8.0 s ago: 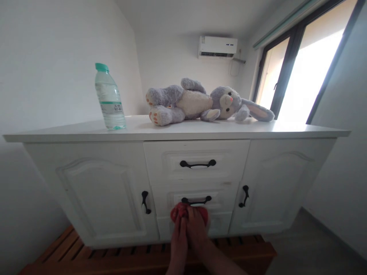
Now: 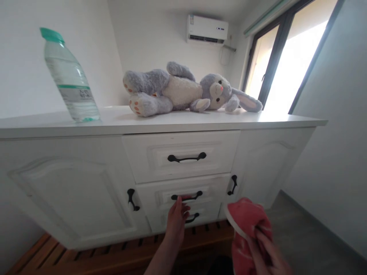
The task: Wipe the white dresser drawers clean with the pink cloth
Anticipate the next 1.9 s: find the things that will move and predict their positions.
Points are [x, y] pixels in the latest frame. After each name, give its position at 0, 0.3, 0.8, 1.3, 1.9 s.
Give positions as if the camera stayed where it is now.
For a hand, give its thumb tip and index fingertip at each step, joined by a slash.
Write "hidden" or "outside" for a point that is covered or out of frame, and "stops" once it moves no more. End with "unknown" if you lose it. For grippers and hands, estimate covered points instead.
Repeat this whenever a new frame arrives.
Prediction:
pink cloth: hidden [171, 196] [184, 183] [215, 199] [145, 188]
white drawer with black handle: [187, 196] [198, 187] stops
left hand: [181, 196]/[186, 199] [159, 206]/[163, 202] [189, 193]/[185, 182] [220, 207]/[215, 198] [146, 205]/[143, 191]

